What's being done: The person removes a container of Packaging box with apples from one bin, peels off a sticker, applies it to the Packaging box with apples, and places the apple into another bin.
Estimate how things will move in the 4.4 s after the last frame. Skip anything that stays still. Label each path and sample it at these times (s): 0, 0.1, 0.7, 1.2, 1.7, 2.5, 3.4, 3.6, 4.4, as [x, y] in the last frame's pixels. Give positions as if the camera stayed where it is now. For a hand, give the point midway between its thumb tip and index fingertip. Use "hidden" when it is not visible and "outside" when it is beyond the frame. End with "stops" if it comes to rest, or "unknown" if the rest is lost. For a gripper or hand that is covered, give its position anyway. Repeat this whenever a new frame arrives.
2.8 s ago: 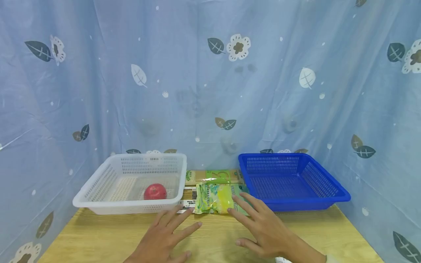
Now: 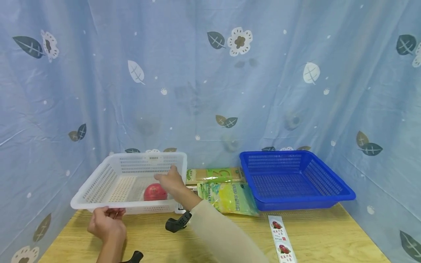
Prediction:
clear plastic box with a red apple: [155, 191] [155, 191] [151, 190] [146, 191] [147, 189] [149, 180] [162, 171] [170, 173] [203, 191]
right hand: [164, 171] [163, 172] [168, 175] [163, 181] [163, 175] [167, 166] [185, 160] [193, 161] [227, 180]

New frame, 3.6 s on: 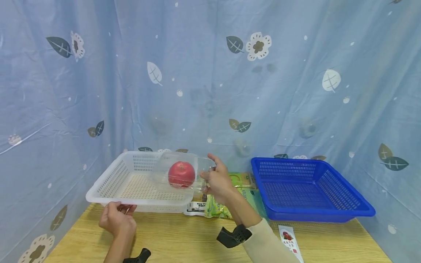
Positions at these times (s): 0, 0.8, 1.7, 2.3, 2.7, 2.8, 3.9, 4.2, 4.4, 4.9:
clear plastic box with a red apple: [182, 174] [213, 195] [223, 224] [223, 236] stops
left hand: [118, 203] [118, 203] [118, 202] [118, 202] [118, 202] [118, 202] [142, 209] [161, 216] [170, 217] [193, 216]
right hand: [204, 163] [238, 185] [247, 212] [248, 225] [248, 226] [248, 226] [272, 223] [283, 225] [287, 226] [289, 228]

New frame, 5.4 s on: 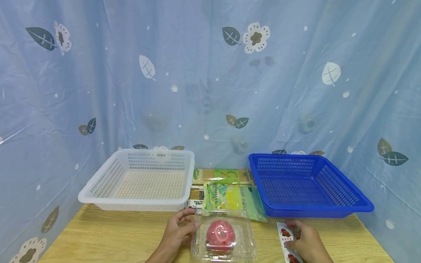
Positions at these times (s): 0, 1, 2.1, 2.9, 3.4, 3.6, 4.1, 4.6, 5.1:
white fruit label sticker: [285, 237] [288, 239] [287, 239] [288, 233] [288, 235] [285, 235] [274, 228] [260, 226] [241, 224]
right hand: [288, 236] [287, 242] [287, 244] [286, 235] [287, 230] [285, 229] [273, 218] [265, 220] [243, 218]

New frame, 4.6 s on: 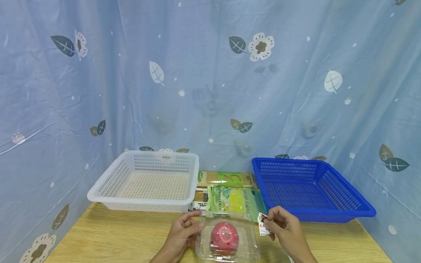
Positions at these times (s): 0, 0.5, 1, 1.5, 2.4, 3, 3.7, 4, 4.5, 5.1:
white fruit label sticker: [264, 225] [246, 223] [235, 225] [228, 227] [226, 229] [227, 228] [226, 230] [225, 231] [229, 230] [229, 230]
right hand: [269, 222] [247, 218] [234, 222] [225, 224] [223, 227] [223, 229] [229, 227] [224, 229] [247, 227] [294, 199]

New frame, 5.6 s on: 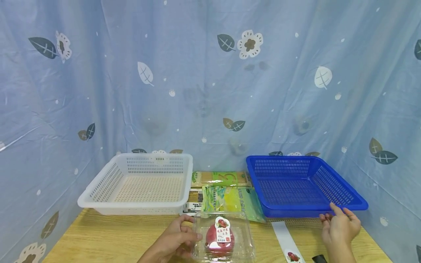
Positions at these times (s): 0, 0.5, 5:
clear plastic box with a red apple: [221, 239] [221, 238] [287, 194]
left hand: [199, 230] [199, 229] [260, 184]

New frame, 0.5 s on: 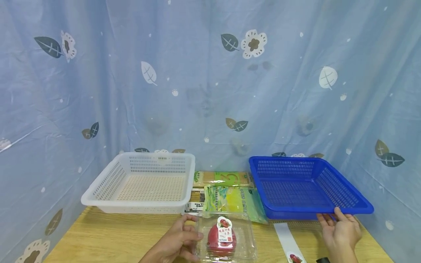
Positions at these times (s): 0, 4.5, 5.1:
clear plastic box with a red apple: [223, 239] [290, 195] [290, 195]
left hand: [201, 229] [263, 185] [226, 181]

